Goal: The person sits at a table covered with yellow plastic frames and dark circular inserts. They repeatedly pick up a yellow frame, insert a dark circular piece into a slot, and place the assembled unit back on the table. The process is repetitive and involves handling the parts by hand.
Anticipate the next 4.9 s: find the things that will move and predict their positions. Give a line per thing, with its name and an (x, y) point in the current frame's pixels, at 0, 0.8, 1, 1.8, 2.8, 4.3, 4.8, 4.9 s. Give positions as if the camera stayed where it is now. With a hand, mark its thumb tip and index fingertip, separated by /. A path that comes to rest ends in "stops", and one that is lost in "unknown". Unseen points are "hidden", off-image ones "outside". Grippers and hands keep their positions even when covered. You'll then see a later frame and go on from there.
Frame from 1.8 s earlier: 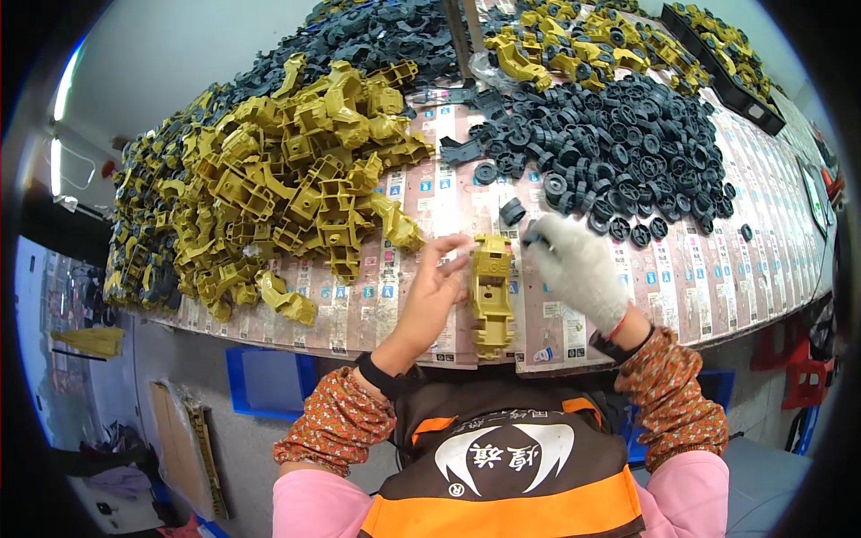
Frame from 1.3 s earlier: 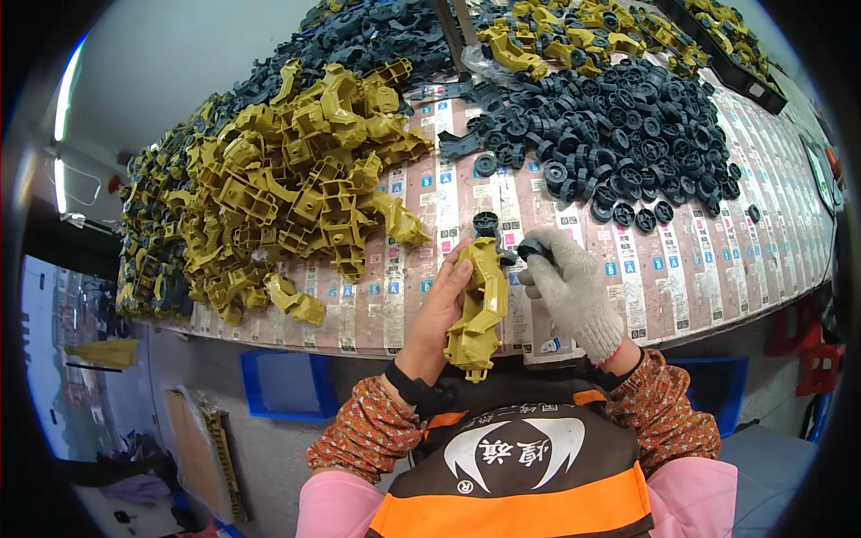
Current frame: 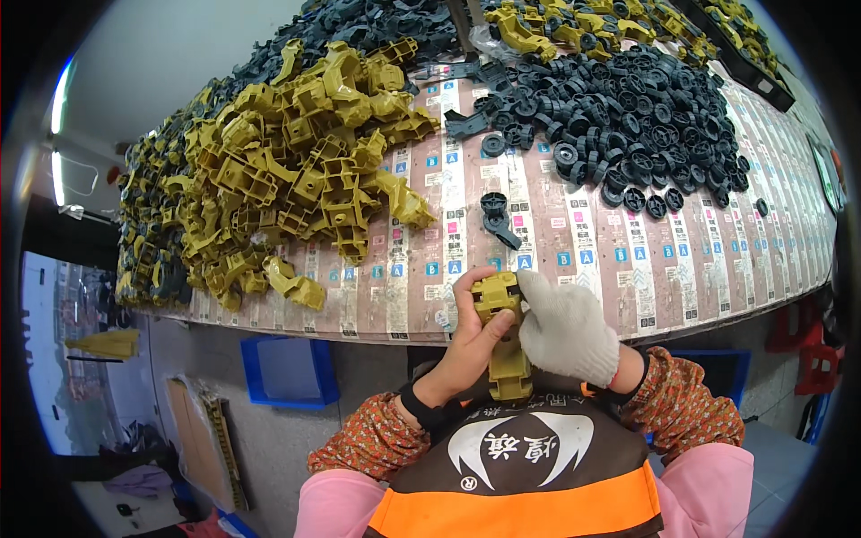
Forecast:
yellow plastic toy car frame: (504, 334) (457, 284) (457, 285) (476, 287) (434, 295) (467, 305) (480, 307) (485, 312)
dark plastic wheel: (509, 238) (505, 292) (507, 302) hidden hidden hidden hidden hidden
dark plastic wheel: (494, 204) (494, 204) (494, 204) (494, 204) (494, 204) (487, 249) (480, 252) (479, 253)
left hand: (508, 310)/(485, 267) (445, 261)/(442, 241) (449, 262)/(432, 240) (498, 288)/(439, 235) (402, 267)/(424, 249) (437, 274)/(464, 261) (485, 294)/(453, 251) (494, 302)/(458, 257)
right hand: (530, 310)/(527, 281) (511, 306)/(510, 286) (512, 315)/(509, 291) (528, 334)/(516, 309) (504, 192)/(527, 193) (495, 250)/(495, 231) (513, 285)/(502, 257) (521, 289)/(506, 266)

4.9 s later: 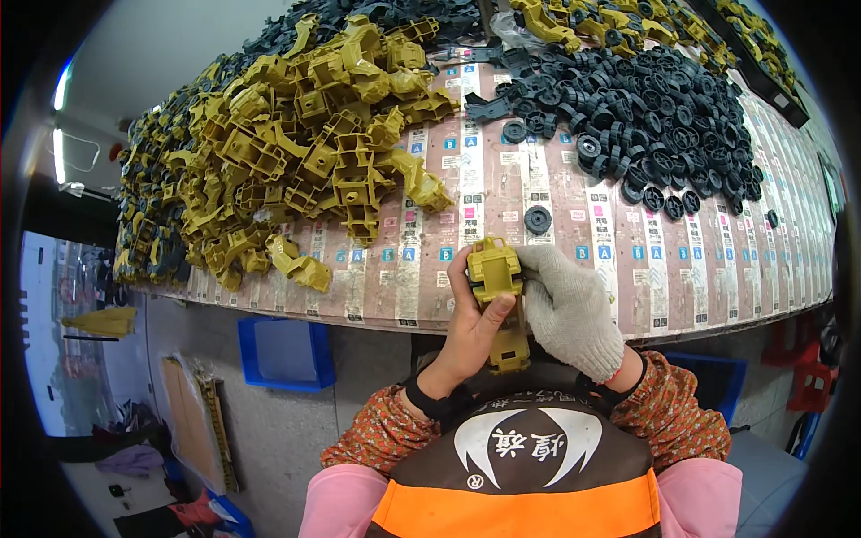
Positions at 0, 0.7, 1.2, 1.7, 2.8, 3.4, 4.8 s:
yellow plastic toy car frame: (500, 303) (475, 294) (463, 276) (463, 272) hidden hidden hidden
yellow plastic toy car frame: (430, 105) (430, 105) (430, 105) (430, 105) (430, 105) (434, 120) (520, 280)
dark plastic wheel: (496, 241) (486, 245) (462, 222) hidden hidden hidden hidden
dark plastic wheel: (538, 219) (534, 221) (515, 300) (518, 302) hidden hidden hidden
left hand: (511, 293)/(474, 244) (457, 257)/(470, 246) (433, 246)/(449, 235) (470, 269)/(404, 221) (417, 222)/(415, 201) (419, 236)/(422, 220) (522, 257)/(523, 242)
right hand: (539, 281)/(525, 256) (547, 224)/(538, 204) (527, 311)/(506, 287) (532, 336)/(522, 286) (484, 91)/(485, 83) (461, 119)/(473, 106) (672, 212)/(664, 200)

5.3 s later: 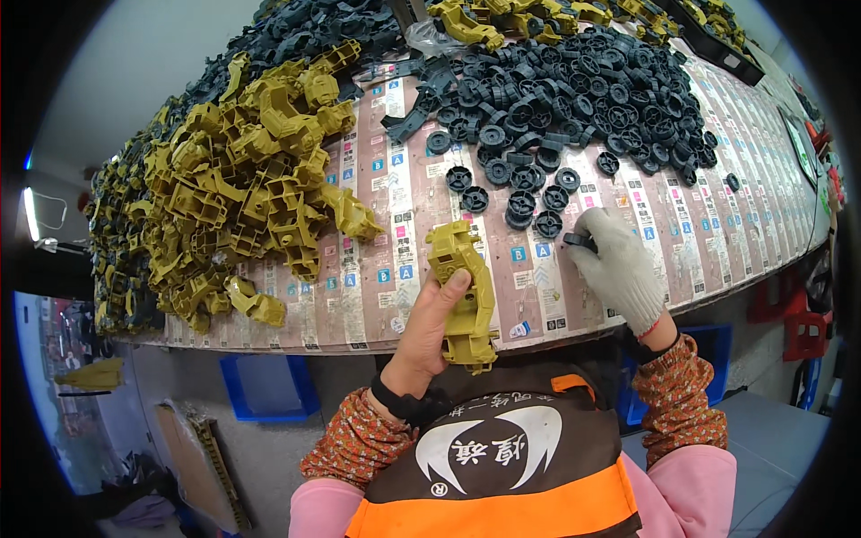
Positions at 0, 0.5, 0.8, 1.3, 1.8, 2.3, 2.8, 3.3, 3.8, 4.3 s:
yellow plastic toy car frame: (464, 296) (480, 312) (483, 313) (487, 314) (490, 312) (442, 285) (440, 281) (439, 282) (468, 287) (524, 299)
dark plastic wheel: (580, 242) (512, 253) (517, 256) (509, 274) (470, 249) (430, 224) (429, 222) (432, 224) hidden hidden
dark plastic wheel: (548, 225) (548, 225) (548, 225) (548, 225) (548, 225) (536, 254) (500, 299) (490, 304) hidden hidden
left hand: (460, 270)/(468, 258) (490, 298)/(485, 275) (495, 303)/(486, 276) (500, 310)/(485, 275) (504, 303)/(493, 276) (433, 258)/(444, 251) (442, 262)/(434, 244) (450, 271)/(431, 249) (491, 292)/(460, 255) (492, 310)/(486, 248)
right hand: (576, 246)/(583, 234) (513, 264)/(513, 242) (516, 270)/(517, 243) (526, 291)/(516, 261) (557, 238)/(562, 241) (534, 260)/(545, 247) (503, 313)/(502, 285) (509, 321)/(497, 296) (522, 325)/(505, 307) (554, 305)/(552, 263)

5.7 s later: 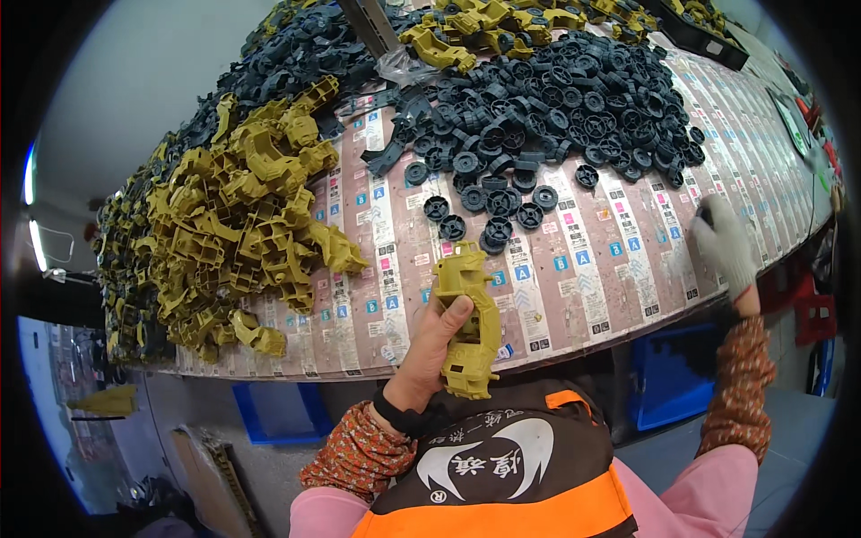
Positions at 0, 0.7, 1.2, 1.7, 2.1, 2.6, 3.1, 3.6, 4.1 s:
yellow plastic toy car frame: (468, 320) (486, 343) (495, 347) (444, 334) (435, 332) (423, 320) (416, 320) (421, 295) (516, 11)
dark plastic wheel: (705, 213) (518, 309) (486, 303) (455, 297) (436, 292) (407, 274) (397, 279) hidden hidden
dark plastic wheel: (498, 230) (498, 230) (498, 230) (498, 230) (511, 244) (483, 335) (473, 346) hidden hidden
left hand: (463, 296)/(472, 278) (505, 343)/(466, 279) (514, 366)/(480, 300) (453, 318)/(426, 270) (428, 309)/(427, 282) (401, 294)/(415, 280) (414, 304)/(365, 272) (436, 289)/(359, 254) (360, 278)/(349, 254)
right hand: (702, 218)/(702, 205) (523, 324)/(521, 285) (527, 348)/(516, 305) (517, 224)/(492, 208) (521, 245)/(516, 228) (489, 345)/(486, 322) (491, 363)/(479, 336) (463, 364)/(471, 308) (521, 30)/(534, 48)

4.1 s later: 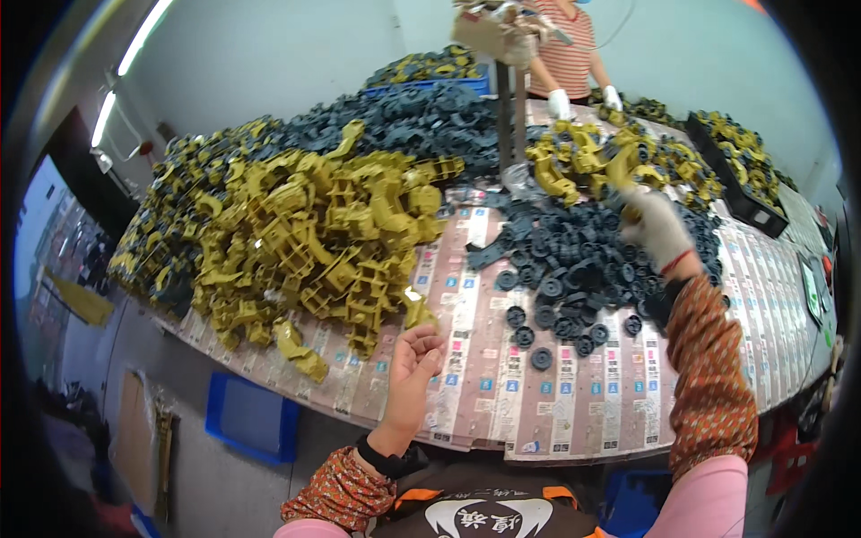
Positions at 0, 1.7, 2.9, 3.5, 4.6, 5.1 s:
yellow plastic toy car frame: (416, 309) (437, 405) (469, 416) (477, 428) (447, 402) (448, 405)
dark plastic wheel: (515, 316) (508, 312) (494, 378) hidden (445, 353) (454, 367)
dark plastic wheel: (523, 336) (523, 336) (523, 336) (523, 336) (488, 416) hidden
left hand: (436, 352)/(431, 327) (433, 373)/(444, 368) (481, 407)/(460, 368) (491, 426)/(474, 378) (442, 375)/(435, 359) (458, 392)/(430, 358)
right hand: (623, 193)/(625, 209) (512, 316)/(518, 302) (499, 393)/(499, 374) (515, 414)/(501, 395) (489, 426)/(490, 401) (495, 446)/(487, 421)

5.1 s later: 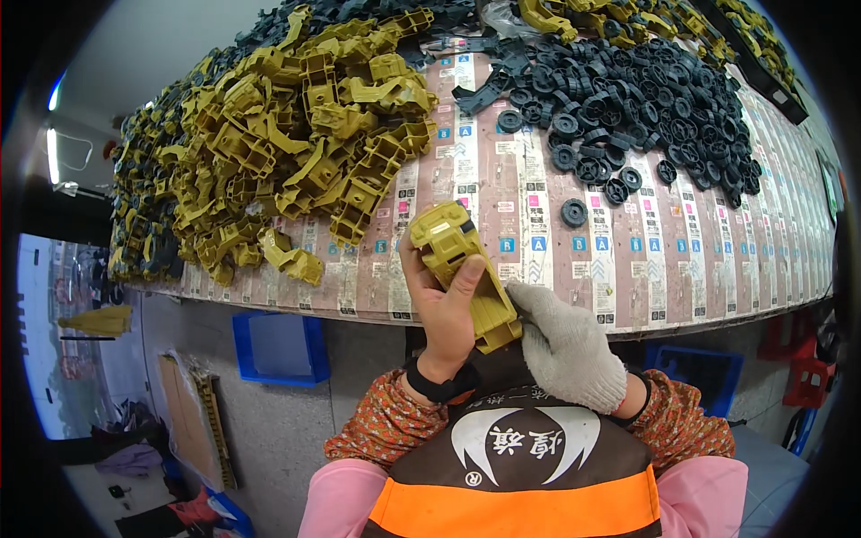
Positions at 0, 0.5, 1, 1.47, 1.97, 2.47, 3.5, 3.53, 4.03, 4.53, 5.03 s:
yellow plastic toy car frame: (467, 276) (511, 294) (512, 274) (482, 285) (507, 299) (531, 311) (492, 267) (492, 268) (488, 267) (492, 249) outside
dark plastic wheel: (573, 213) (573, 213) (573, 213) (568, 214) (540, 253) (524, 239) (492, 213) (492, 213) (488, 215) hidden hidden
dark plastic wheel: (615, 191) (615, 191) (615, 191) (615, 191) (615, 191) (615, 191) (554, 289) (554, 291) (547, 301) hidden hidden
left hand: (477, 256)/(435, 220) (534, 300)/(509, 221) (482, 266)/(469, 221) (478, 252)/(483, 237) (519, 279)/(494, 229) (548, 317)/(524, 242) (488, 240)/(473, 217) (487, 239)/(470, 217) (494, 248)/(438, 206) (508, 240)/(429, 199) (404, 215)/(390, 192)
right hand: (532, 322)/(518, 291) (566, 278)/(560, 229) (560, 296)/(561, 288) (572, 226)/(564, 198) (550, 262)/(537, 231) (567, 299)/(557, 260) (555, 299)/(551, 275) (555, 303)/(551, 278) (558, 320)/(547, 282) (524, 327)/(543, 259) outside

